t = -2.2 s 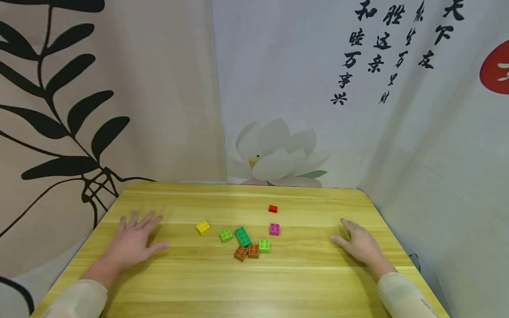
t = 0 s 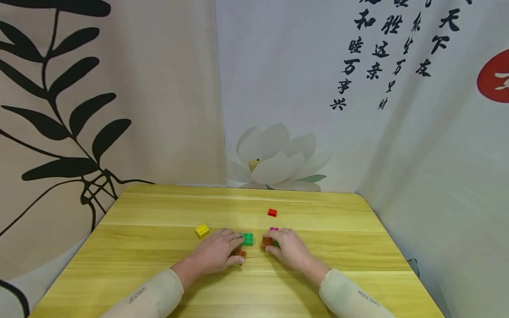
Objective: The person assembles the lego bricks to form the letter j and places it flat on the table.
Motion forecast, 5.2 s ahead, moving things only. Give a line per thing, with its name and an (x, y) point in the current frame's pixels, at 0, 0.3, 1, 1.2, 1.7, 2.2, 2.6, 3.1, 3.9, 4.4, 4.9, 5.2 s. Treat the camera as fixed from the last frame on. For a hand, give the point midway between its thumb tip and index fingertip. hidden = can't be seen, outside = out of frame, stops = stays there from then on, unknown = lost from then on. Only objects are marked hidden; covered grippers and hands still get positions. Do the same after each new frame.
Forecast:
brown square lego brick: (267, 242) (264, 237) (259, 236) stops
brown square lego brick: (240, 254) (240, 256) (240, 256) (240, 256) (240, 256) (240, 256) (240, 256) (240, 256) (239, 256) (238, 256) (238, 252) (235, 236)
left hand: (239, 248) (241, 250) (242, 251) (242, 252) (243, 253) (243, 253) (243, 254) (243, 254) (241, 255) (237, 258) (237, 251) (234, 237)
right hand: (260, 242) (256, 237) (251, 236) (250, 238) (248, 239) (248, 234) stops

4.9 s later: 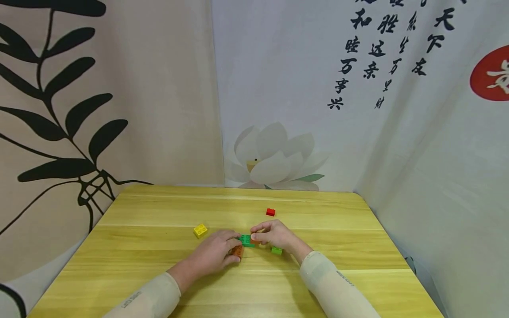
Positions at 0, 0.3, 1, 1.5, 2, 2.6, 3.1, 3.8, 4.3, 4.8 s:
brown square lego brick: (237, 252) (234, 236) (236, 236) (235, 236) (236, 236) (238, 238) hidden hidden hidden hidden
lime green square lego brick: (277, 250) (277, 250) (277, 250) (277, 250) (277, 250) (277, 250) (277, 246) (265, 234) (258, 232) (257, 234)
left hand: (236, 250) (233, 237) (235, 237) (233, 238) (234, 239) (239, 237) (240, 244) (241, 246) (242, 243) (246, 243)
right hand: (246, 234) (247, 234) (246, 234) (246, 234) (246, 234) (257, 230) (271, 248) (260, 233) (252, 230) (255, 229)

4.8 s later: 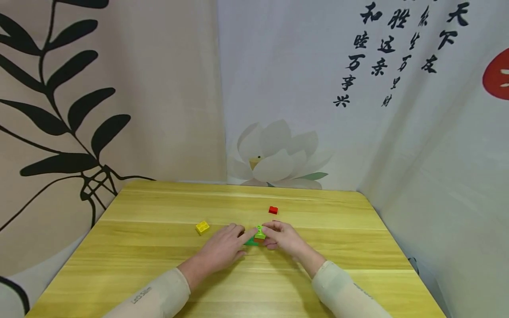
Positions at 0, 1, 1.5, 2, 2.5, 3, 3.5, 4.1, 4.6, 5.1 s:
magenta square lego brick: (277, 225) (277, 225) (277, 225) (277, 225) (277, 225) (277, 225) (276, 226) (274, 225) (269, 223) (263, 228)
left hand: (248, 242) (248, 243) (249, 242) (249, 243) (248, 244) (249, 245) (249, 244) (244, 249) (248, 236) (256, 226)
right hand: (258, 227) (255, 230) (255, 230) (257, 230) (279, 237) (275, 228) (271, 228) (268, 226) (264, 224) (257, 228)

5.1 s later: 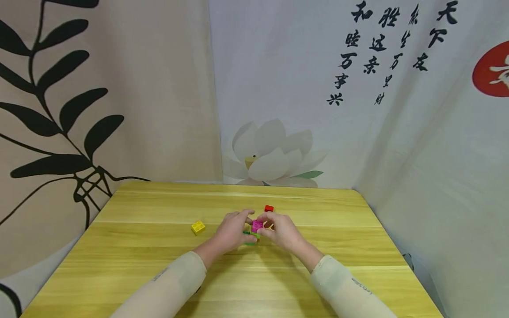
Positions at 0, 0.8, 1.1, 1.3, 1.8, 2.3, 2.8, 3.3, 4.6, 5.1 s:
lime green square lego brick: hidden hidden hidden (217, 233) (217, 233) (217, 233) (217, 233) (217, 233) (222, 235) (226, 222)
left hand: (251, 225) (253, 230) (253, 230) (252, 230) (253, 231) (245, 234) (247, 235) (228, 228) (219, 236) (224, 224)

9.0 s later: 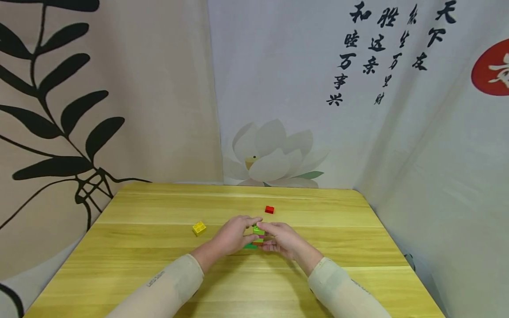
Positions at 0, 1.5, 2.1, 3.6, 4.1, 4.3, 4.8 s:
left hand: (255, 228) (254, 230) (246, 232) (195, 233) (195, 236) (195, 235) (198, 232)
right hand: (252, 227) (255, 226) (256, 230) (256, 236) stops

